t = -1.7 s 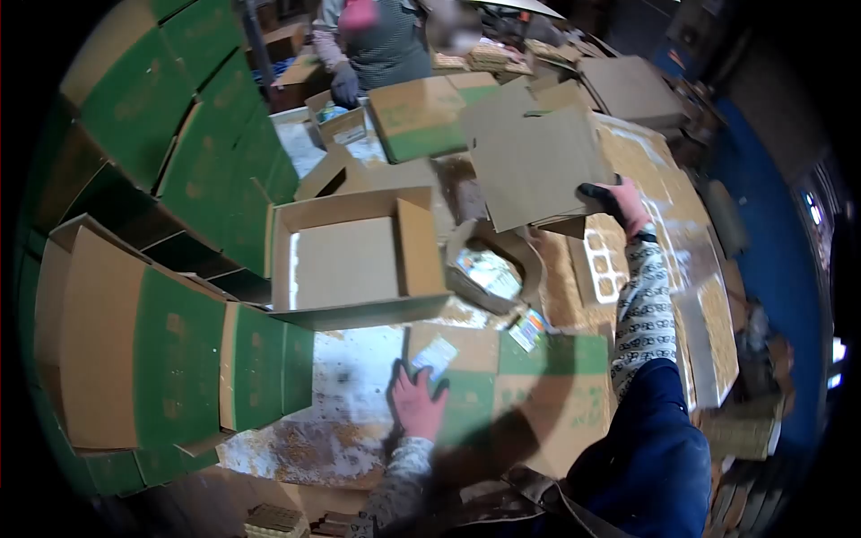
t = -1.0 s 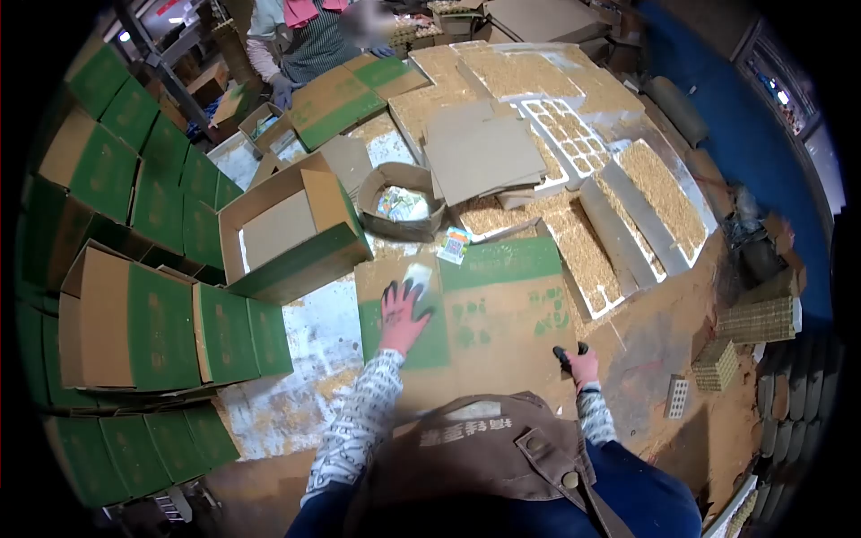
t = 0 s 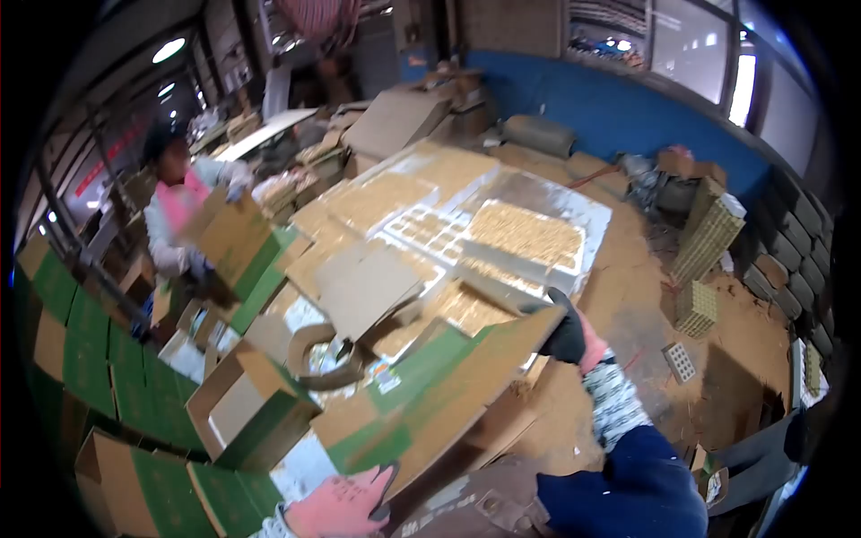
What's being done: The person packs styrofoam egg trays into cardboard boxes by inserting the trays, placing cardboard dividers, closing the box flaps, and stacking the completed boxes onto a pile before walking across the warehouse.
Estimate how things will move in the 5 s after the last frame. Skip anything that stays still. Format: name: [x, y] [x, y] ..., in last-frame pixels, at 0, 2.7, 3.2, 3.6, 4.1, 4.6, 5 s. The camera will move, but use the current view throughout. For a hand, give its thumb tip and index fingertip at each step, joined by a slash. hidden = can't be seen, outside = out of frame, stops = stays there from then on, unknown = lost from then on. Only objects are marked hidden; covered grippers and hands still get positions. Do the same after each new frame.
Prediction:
green and brown cardboard box: [437, 401] hidden [414, 421] [436, 453] [413, 436] [415, 424] [421, 426]
styrofoam egg tray: [525, 241] hidden [463, 268] [382, 412] [414, 416] [415, 429] [425, 429]
styrofoam egg tray: [502, 284] [502, 284] [502, 284] [502, 284] [502, 284] [502, 284] [512, 265]

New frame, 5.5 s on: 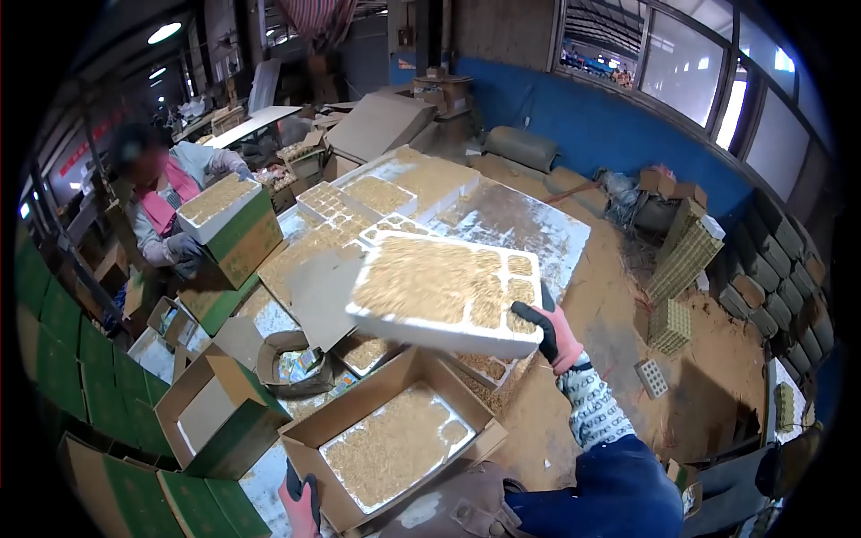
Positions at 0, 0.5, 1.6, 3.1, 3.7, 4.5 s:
green and brown cardboard box: [390, 441] [391, 443] [399, 458] [386, 440] [316, 366] [182, 399]
styrofoam egg tray: [447, 291] [377, 426] [397, 453] hidden hidden hidden
cardboard divider sheet: [324, 296] [324, 296] [327, 294] [378, 447] [317, 350] [158, 389]
left hand: [304, 482]/[290, 472] [302, 485]/[292, 471] [346, 388]/[335, 373] [348, 492]/[337, 466] [280, 471]/[256, 451] [203, 478]/[184, 469]
right hand: [518, 309]/[520, 286] [442, 399]/[428, 379] [360, 327]/[345, 300] [435, 422]/[436, 413] [390, 362]/[376, 369] [233, 364]/[232, 359]

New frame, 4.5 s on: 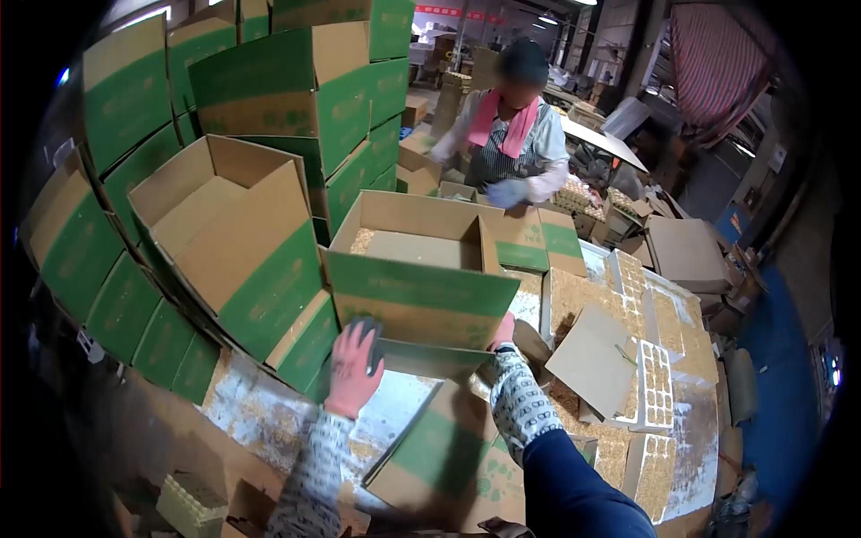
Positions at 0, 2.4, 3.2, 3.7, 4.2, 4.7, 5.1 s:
styrofoam egg tray: [651, 473] [651, 473] [651, 473] [651, 473] [655, 479] [595, 474] [530, 494]
green and brown cardboard box: [451, 460] [573, 493] [513, 486] [497, 474] [525, 488] [487, 522] [515, 502]
left hand: [376, 356]/[371, 331] outside [429, 438]/[432, 419] [437, 430]/[434, 406] [474, 441]/[471, 418] [458, 429]/[469, 420] [459, 455]/[457, 443]
right hand: [484, 308]/[484, 302] [540, 504]/[556, 493] [581, 484]/[594, 482] [593, 524]/[611, 515] [652, 509]/[649, 511] outside/[643, 520] [583, 528]/[596, 511]

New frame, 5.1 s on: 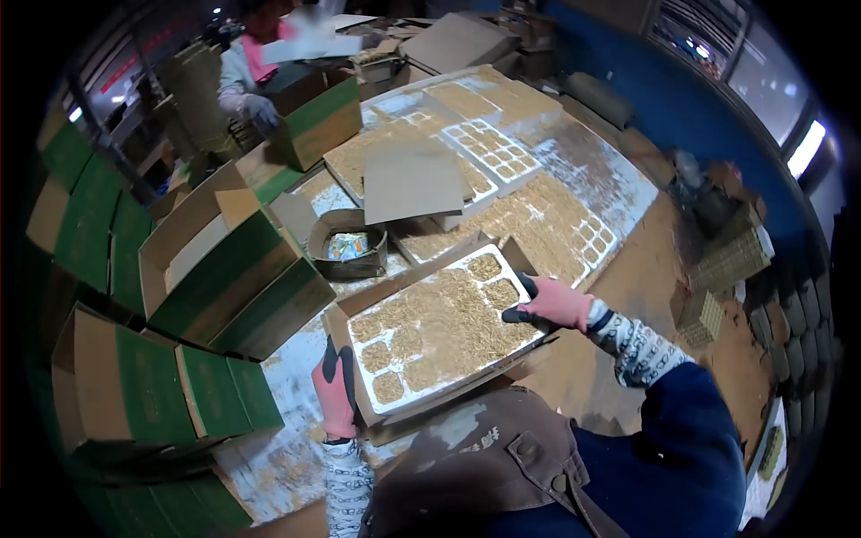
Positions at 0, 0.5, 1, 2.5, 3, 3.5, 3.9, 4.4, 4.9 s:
styrofoam egg tray: [535, 242] [535, 242] [557, 234] [430, 327] [435, 318] hidden hidden hidden hidden
cardboard divider sheet: [412, 180] [412, 180] [412, 180] [412, 180] [400, 180] [432, 314] [443, 323] [460, 302] hidden
green and brown cardboard box: [437, 343] [445, 326] [439, 330] [440, 317] [440, 317] [434, 319] [442, 325] [446, 299] [320, 100]
colorful product card: hidden hidden hidden [352, 240] [337, 220] hidden hidden hidden hidden
left hand: [342, 356]/[338, 348] [359, 353]/[340, 334] [399, 397]/[397, 382] [363, 242]/[346, 234] [339, 226]/[333, 216] [366, 357]/[347, 326] [385, 370]/[374, 343] [383, 366]/[395, 355] [171, 256]/[141, 261]
right hand: [517, 309]/[514, 285] [583, 280]/[590, 273] [591, 262]/[592, 261] [498, 304]/[498, 288] [437, 217]/[423, 189] [495, 334]/[470, 331] [535, 267]/[528, 234] [520, 283]/[515, 276] [404, 179]/[395, 170]

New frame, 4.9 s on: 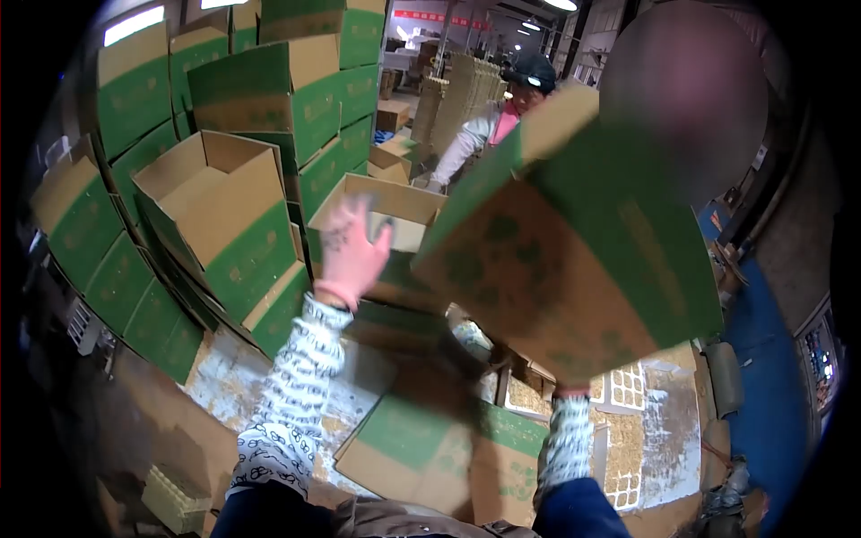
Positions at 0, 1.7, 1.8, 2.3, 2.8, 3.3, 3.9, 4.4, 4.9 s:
styrofoam egg tray: [621, 369] [621, 369] [621, 369] [621, 369] [621, 369] [621, 369] [625, 361] [662, 391] [520, 440]
green and brown cardboard box: [572, 242] [386, 187] stops
green and brown cardboard box: [444, 457] [543, 507] [546, 509] [505, 457] [500, 480] [477, 447] [472, 442] [501, 442] [470, 481]
left hand: [389, 230]/[363, 201] outside/[441, 521] [404, 519]/[433, 498] [430, 490]/[463, 477] [439, 435]/[424, 390] [394, 404]/[391, 399] [410, 392]/[399, 378] [436, 392]/[434, 382] [421, 400]/[426, 397]
right hand: [566, 350]/[565, 335] [616, 465]/[631, 459] [619, 473]/[641, 470] [491, 470]/[497, 458] [543, 471]/[574, 453] [517, 504]/[532, 483] [632, 378]/[639, 402] [673, 437]/[679, 429] [576, 478]/[585, 451]

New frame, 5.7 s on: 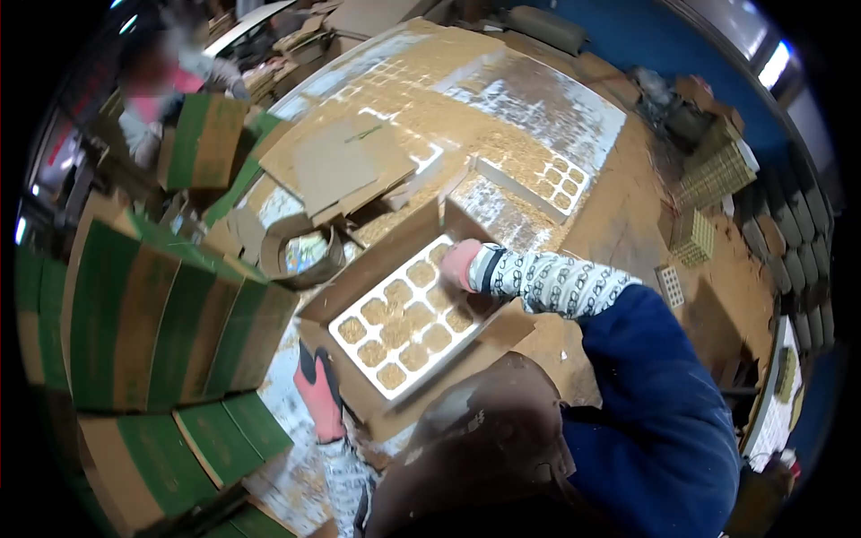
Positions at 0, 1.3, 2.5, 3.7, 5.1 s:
styrofoam egg tray: [404, 320] [406, 362] hidden hidden hidden
styrofoam egg tray: [533, 172] [406, 236] [405, 306] hidden hidden
green and brown cardboard box: [404, 320] [410, 363] [411, 312] [415, 306] [131, 101]
left hand: [318, 357]/[313, 347] [315, 360]/[309, 349] [301, 246]/[286, 240] [352, 372]/[337, 350] [103, 407]/[97, 398]
right hand: [461, 286]/[441, 258] [564, 241]/[545, 219] [400, 162]/[415, 124] [486, 239]/[472, 220] [175, 170]/[170, 142]

